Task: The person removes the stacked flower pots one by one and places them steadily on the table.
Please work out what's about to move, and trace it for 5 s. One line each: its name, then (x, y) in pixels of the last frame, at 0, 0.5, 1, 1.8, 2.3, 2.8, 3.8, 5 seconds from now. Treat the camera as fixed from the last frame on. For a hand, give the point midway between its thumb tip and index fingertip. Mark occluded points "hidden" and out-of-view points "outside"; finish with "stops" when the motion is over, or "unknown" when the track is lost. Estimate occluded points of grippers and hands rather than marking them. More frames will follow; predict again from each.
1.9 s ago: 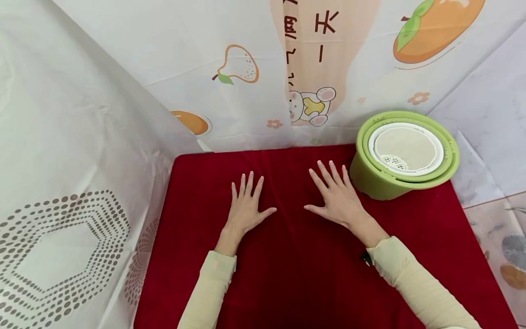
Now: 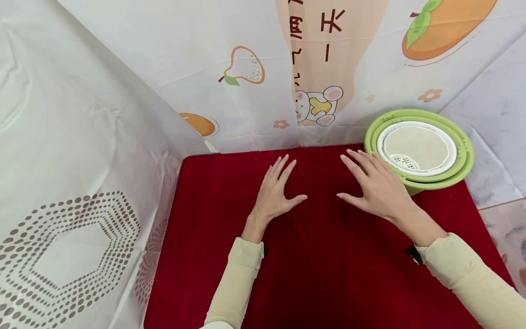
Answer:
left hand: (300, 180) (305, 175) (315, 172) (330, 161) (342, 158) (351, 156) (379, 156) (391, 158)
right hand: (341, 176) (355, 170) (370, 165) (392, 156) (402, 148) (410, 146) (436, 137) (456, 134)

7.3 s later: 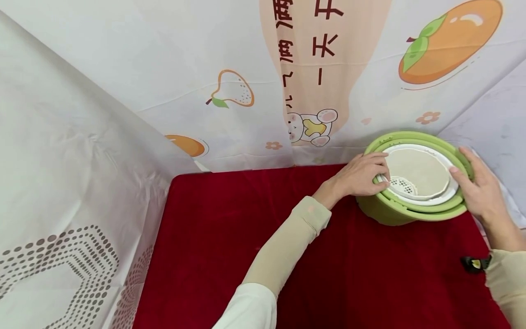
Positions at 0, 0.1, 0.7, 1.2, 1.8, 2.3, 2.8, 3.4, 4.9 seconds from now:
small cream faceted flower pot: (417, 175) (417, 174) (418, 172) (419, 170) (421, 162) (421, 155) (426, 146) (412, 132) (347, 137)
left hand: (389, 185) (389, 184) (398, 184) (399, 181) (401, 173) (400, 166) (404, 161) (389, 153) (334, 158)

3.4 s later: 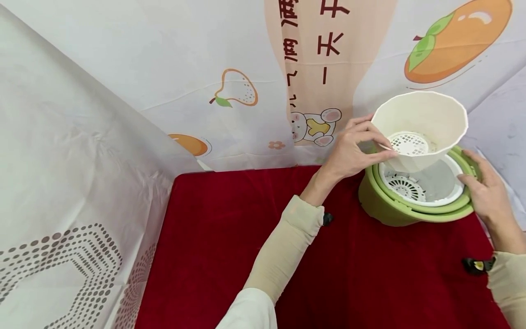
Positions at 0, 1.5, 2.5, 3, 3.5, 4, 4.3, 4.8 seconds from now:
small cream faceted flower pot: (418, 132) (352, 136) (317, 147) (297, 150) (279, 157) (262, 162) (254, 165) (243, 170)
left hand: (394, 153) (338, 158) (308, 167) (290, 170) (275, 178) (258, 183) (250, 185) (239, 188)

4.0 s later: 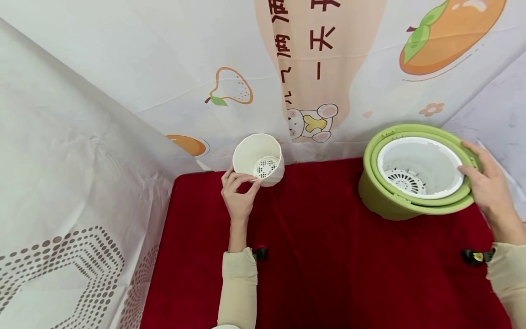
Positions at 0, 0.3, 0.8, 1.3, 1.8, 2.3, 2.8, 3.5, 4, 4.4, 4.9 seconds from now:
small cream faceted flower pot: (259, 160) (251, 163) (241, 168) (234, 174) (227, 178) (223, 178) (215, 178) (210, 178) stops
left hand: (255, 181) (247, 184) (237, 187) (230, 191) (223, 194) (218, 194) (212, 192) (207, 191) (204, 191) (204, 191) (198, 191)

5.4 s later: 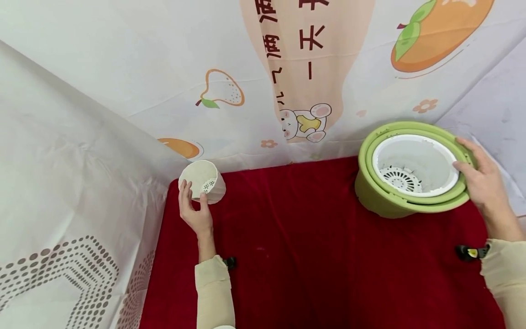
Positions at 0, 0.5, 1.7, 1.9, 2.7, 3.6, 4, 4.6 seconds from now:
left hand: (193, 188) (205, 183) (259, 176) (264, 176) (283, 177) (309, 180) (318, 177) (335, 176)

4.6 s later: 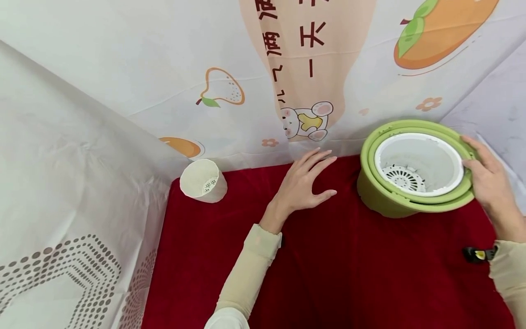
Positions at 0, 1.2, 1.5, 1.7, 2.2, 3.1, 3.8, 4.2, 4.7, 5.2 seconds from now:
left hand: (337, 175) (380, 177) (386, 180) (389, 183) (395, 188) (403, 191) (404, 192) (405, 192) stops

